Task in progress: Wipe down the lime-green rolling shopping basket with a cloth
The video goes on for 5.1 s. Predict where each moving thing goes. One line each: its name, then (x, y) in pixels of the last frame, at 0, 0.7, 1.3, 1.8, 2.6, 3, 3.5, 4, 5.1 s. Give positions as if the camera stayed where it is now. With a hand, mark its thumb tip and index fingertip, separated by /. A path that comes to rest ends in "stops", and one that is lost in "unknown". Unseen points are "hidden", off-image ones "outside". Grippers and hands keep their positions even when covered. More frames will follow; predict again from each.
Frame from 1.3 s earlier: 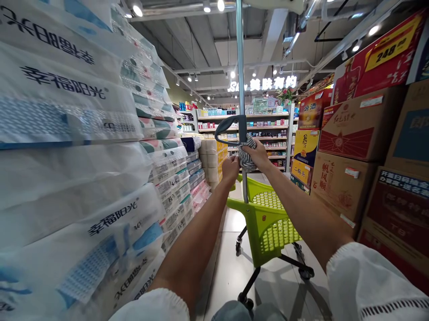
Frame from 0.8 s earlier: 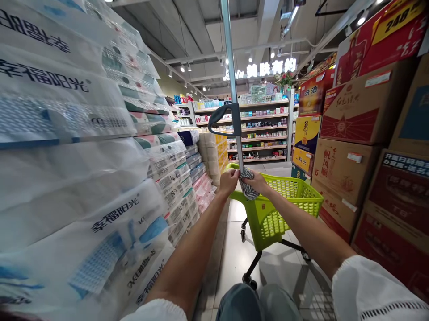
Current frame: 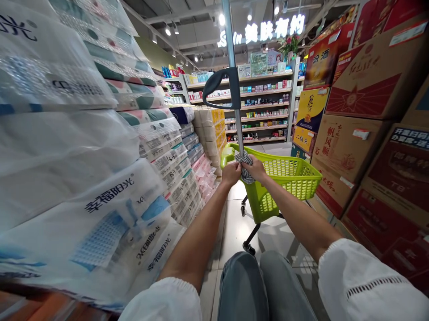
striped grey-and-white cloth: (245, 168) (254, 176) (253, 178) (248, 176) (239, 180) (242, 188) (245, 196) (246, 196) (246, 191)
lime-green rolling shopping basket: (273, 182) (272, 179) (270, 179) (267, 176) (264, 177) stops
left hand: (241, 164)/(243, 168) (239, 166)/(242, 166) (239, 175)/(232, 166) (234, 177)/(239, 177) (237, 179)/(238, 178) (237, 178)/(238, 178) (235, 179)/(237, 180) (241, 186)/(242, 187) (242, 186)/(242, 187)
right hand: (244, 164)/(244, 160) (251, 174)/(251, 170) (252, 177)/(252, 169) (248, 177)/(247, 169) (240, 185)/(238, 179) (242, 191)/(241, 185) (246, 200)/(243, 195) (247, 200)/(245, 195) (246, 195)/(244, 189)

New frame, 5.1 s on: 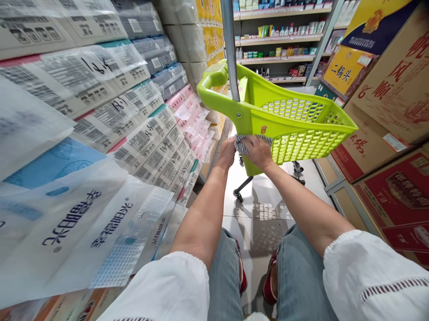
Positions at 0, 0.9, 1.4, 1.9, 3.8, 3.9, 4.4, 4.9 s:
striped grey-and-white cloth: (244, 144) (244, 151) (247, 157) (247, 158) (236, 144) (236, 136) (238, 121) (239, 132)
lime-green rolling shopping basket: (276, 120) (275, 119) (276, 119) hidden (268, 122) (264, 122) (261, 119) (263, 119)
right hand: (244, 150)/(241, 141) (246, 153)/(243, 147) (247, 161)/(245, 157) (247, 161)/(245, 156) (234, 144)/(238, 135) (235, 140)/(239, 130) (236, 126)/(237, 115) (236, 135)/(234, 130)

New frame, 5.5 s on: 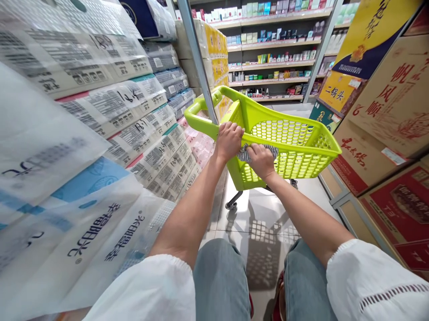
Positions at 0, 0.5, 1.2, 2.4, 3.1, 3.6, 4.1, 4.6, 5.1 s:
striped grey-and-white cloth: (249, 152) (257, 156) (268, 153) (259, 175) (260, 179) (259, 171) (262, 175) (266, 158) (267, 155)
left hand: (243, 131)/(242, 136) (254, 167)/(251, 168) (263, 169)/(263, 167) (245, 171)/(248, 171) (247, 171)/(249, 171) (246, 170)/(248, 170) (249, 171)/(249, 170) (262, 168)/(263, 163) (261, 168)/(261, 167)
right hand: (248, 156)/(246, 150) (257, 161)/(257, 152) (269, 157)/(269, 148) (255, 178)/(252, 176) (256, 180)/(254, 179) (258, 172)/(255, 170) (263, 177)/(259, 173) (271, 162)/(269, 154) (272, 161)/(269, 152)

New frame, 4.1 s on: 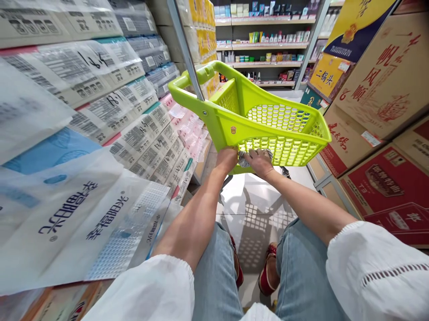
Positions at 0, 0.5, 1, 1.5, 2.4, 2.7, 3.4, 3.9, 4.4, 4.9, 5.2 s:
striped grey-and-white cloth: (249, 158) (253, 139) (254, 136) (257, 154) (253, 138) (258, 164) (265, 142) (270, 142) (267, 159) (269, 151) (275, 149)
left hand: (237, 154)/(237, 153) (250, 150)/(251, 146) (249, 150)/(250, 150) (248, 150)/(249, 150) (248, 149)/(249, 150) (247, 150)/(248, 149) (259, 151)/(263, 150) (261, 148)/(263, 150) (261, 148)/(263, 148) stops
right hand: (250, 159)/(247, 156) (259, 144)/(256, 135) (260, 142)/(257, 134) (258, 155)/(254, 151) (259, 142)/(256, 136) (257, 163)/(253, 161) (270, 146)/(267, 141) (277, 143)/(274, 138) (271, 158)/(267, 157) (273, 153)/(270, 151) (280, 152)/(276, 148)

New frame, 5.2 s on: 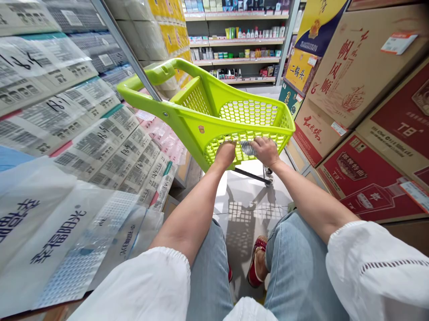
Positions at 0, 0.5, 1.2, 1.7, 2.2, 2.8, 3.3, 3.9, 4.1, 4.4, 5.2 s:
striped grey-and-white cloth: (249, 147) (255, 135) (256, 133) (253, 134) (255, 157) (261, 139) (261, 141) (260, 152) (264, 136) (280, 119) (281, 122)
lime-green rolling shopping basket: (218, 119) (220, 119) (216, 120) (214, 119) (213, 119) (215, 120) (212, 118) (212, 118) (210, 118) (212, 117) (208, 118)
left hand: (232, 148)/(235, 146) (248, 146)/(250, 146) (245, 144)/(247, 145) (243, 144)/(246, 144) (244, 143)/(244, 142) (255, 147)/(259, 146) (253, 147)/(256, 146) (253, 147)/(256, 146) (254, 146)/(256, 147) (258, 132)/(258, 130) (247, 127)/(249, 129)
right hand: (254, 150)/(251, 145) (260, 140)/(258, 133) (262, 138)/(258, 132) (259, 136)/(256, 130) (261, 158)/(256, 153) (266, 143)/(264, 136) (267, 142)/(263, 137) (264, 155)/(260, 149) (265, 140)/(265, 131) (278, 125)/(282, 115) (277, 123)/(281, 121)

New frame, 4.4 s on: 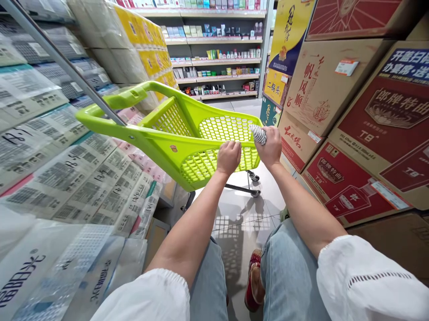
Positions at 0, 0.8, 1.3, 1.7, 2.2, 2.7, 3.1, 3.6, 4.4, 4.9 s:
striped grey-and-white cloth: (259, 135) (261, 137) (245, 137) (240, 138) (242, 135) (252, 134) (225, 138) (223, 137) (207, 138) (204, 137)
left hand: (240, 148)/(240, 146) (229, 144)/(231, 145) (229, 144)/(231, 145) (231, 144)/(233, 146) (218, 143)/(219, 145) (218, 144)/(220, 146) (218, 145)/(220, 146) (219, 146)/(222, 147) (199, 143)/(201, 146) (199, 142)/(201, 145)
right hand: (258, 140)/(260, 131) (258, 138)/(261, 136) (245, 140)/(248, 136) (241, 141)/(245, 136) (239, 141)/(244, 135) (247, 139)/(252, 135) (225, 142)/(229, 136) (223, 142)/(227, 136) (208, 143)/(212, 136) (206, 142)/(210, 134)

